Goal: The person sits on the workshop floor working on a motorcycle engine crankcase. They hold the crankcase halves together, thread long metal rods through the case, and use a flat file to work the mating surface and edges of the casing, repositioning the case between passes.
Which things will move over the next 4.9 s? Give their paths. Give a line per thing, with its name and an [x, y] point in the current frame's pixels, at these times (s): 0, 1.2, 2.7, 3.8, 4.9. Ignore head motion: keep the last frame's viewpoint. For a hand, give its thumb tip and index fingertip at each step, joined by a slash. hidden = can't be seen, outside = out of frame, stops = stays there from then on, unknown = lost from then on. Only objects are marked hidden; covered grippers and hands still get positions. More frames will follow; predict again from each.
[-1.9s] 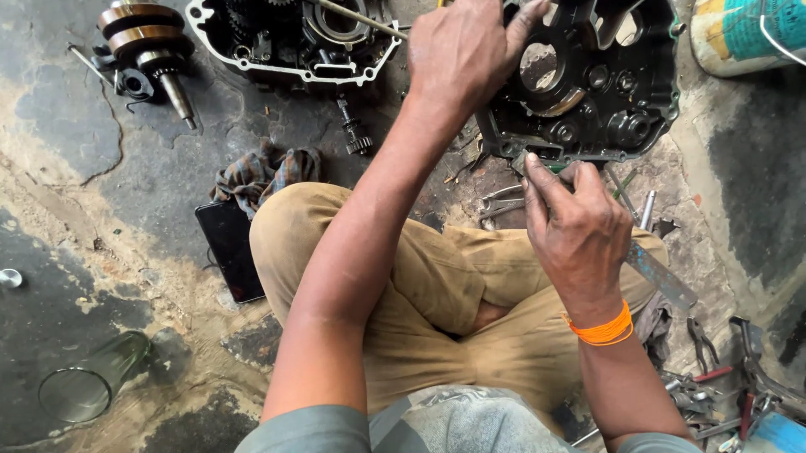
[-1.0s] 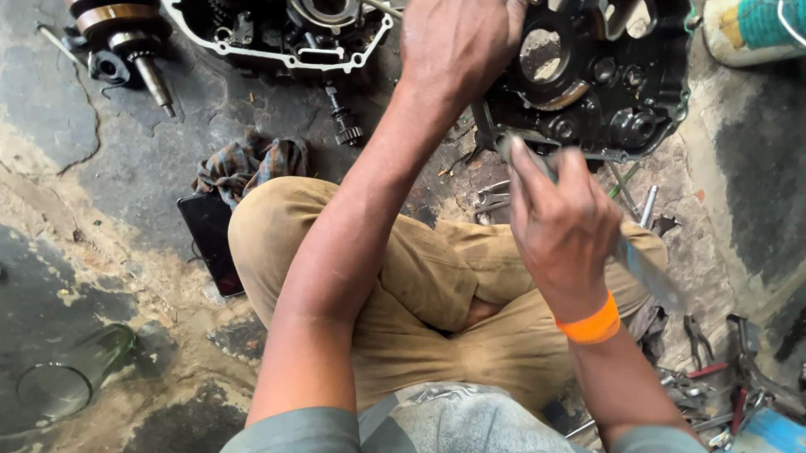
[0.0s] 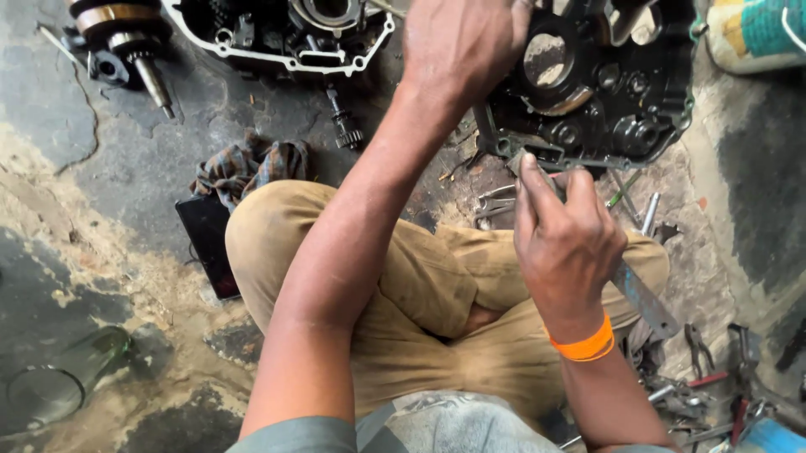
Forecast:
black crankcase half with long studs and green gasket remains: [588, 78] [596, 65] [594, 40] [579, 56] [583, 40]
flat steel blade with blue paint: [612, 262] [667, 278] [572, 245] [695, 257] hidden
left hand: outside/[497, 20] outside outside outside outside
right hand: [520, 177]/[523, 146] [591, 210]/[610, 179] [583, 170]/[568, 173] [611, 200]/[604, 182] [522, 142]/[543, 153]

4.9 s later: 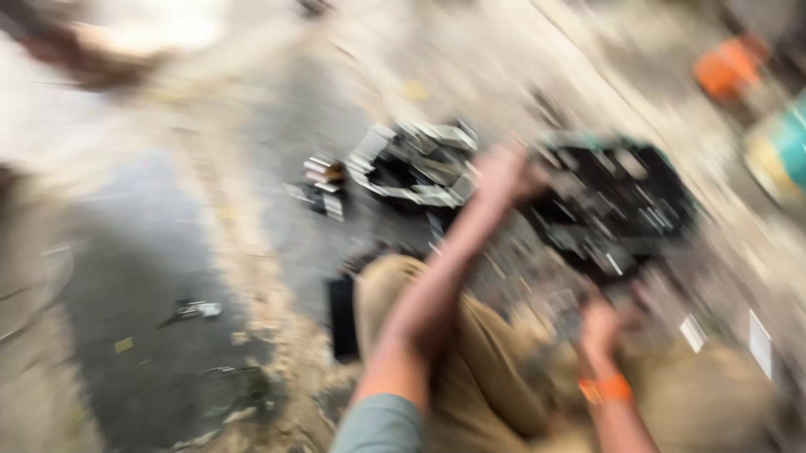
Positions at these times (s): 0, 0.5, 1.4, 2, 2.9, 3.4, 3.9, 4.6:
black crankcase half with long studs and green gasket remains: [607, 201] [594, 163] [611, 163] [598, 179] [614, 198] [634, 199] [635, 208] [635, 217]
flat steel blade with blue paint: hidden hidden hidden [722, 243] [697, 288] outside [749, 233] [749, 244]
left hand: [542, 173]/[525, 163] [537, 161]/[509, 183] [567, 182]/[513, 177] [532, 245]/[519, 236] [564, 248]/[537, 255] [581, 237]/[537, 230] [646, 248]/[609, 158] [646, 228]/[613, 159]
right hand: [593, 285]/[618, 296] [616, 241]/[629, 240] [639, 197]/[642, 195] [728, 233]/[718, 225] [738, 262]/[774, 248] [762, 271]/[737, 265] [696, 246]/[699, 245] [691, 259]/[700, 265]

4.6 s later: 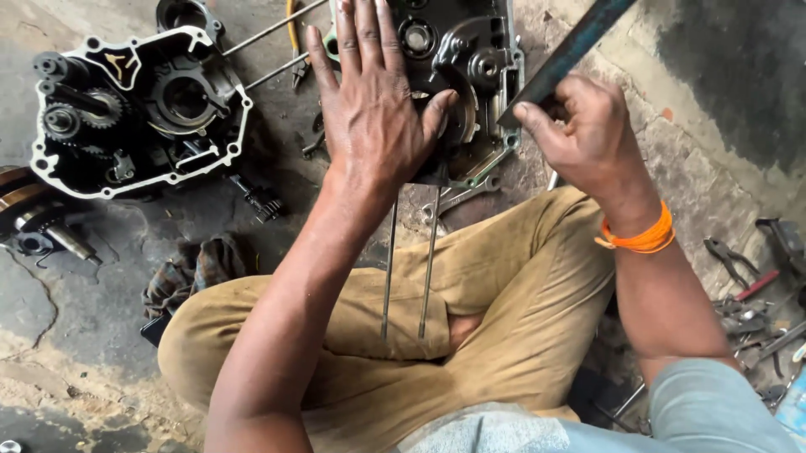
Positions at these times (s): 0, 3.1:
black crankcase half with long studs and green gasket remains: [435, 78] [412, 49]
left hand: [455, 85]/outside [488, 68]/outside

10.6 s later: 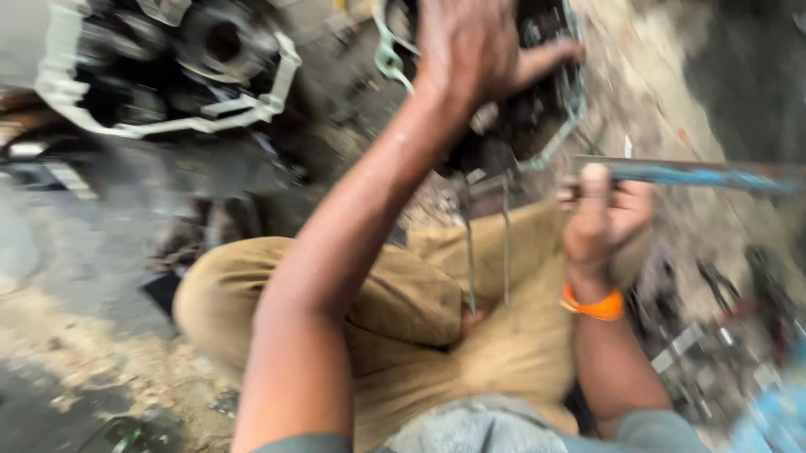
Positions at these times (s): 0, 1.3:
flat steel blade with blue paint: [693, 176] [621, 60]
right hand: [586, 169]/[586, 177] [500, 67]/[496, 79]

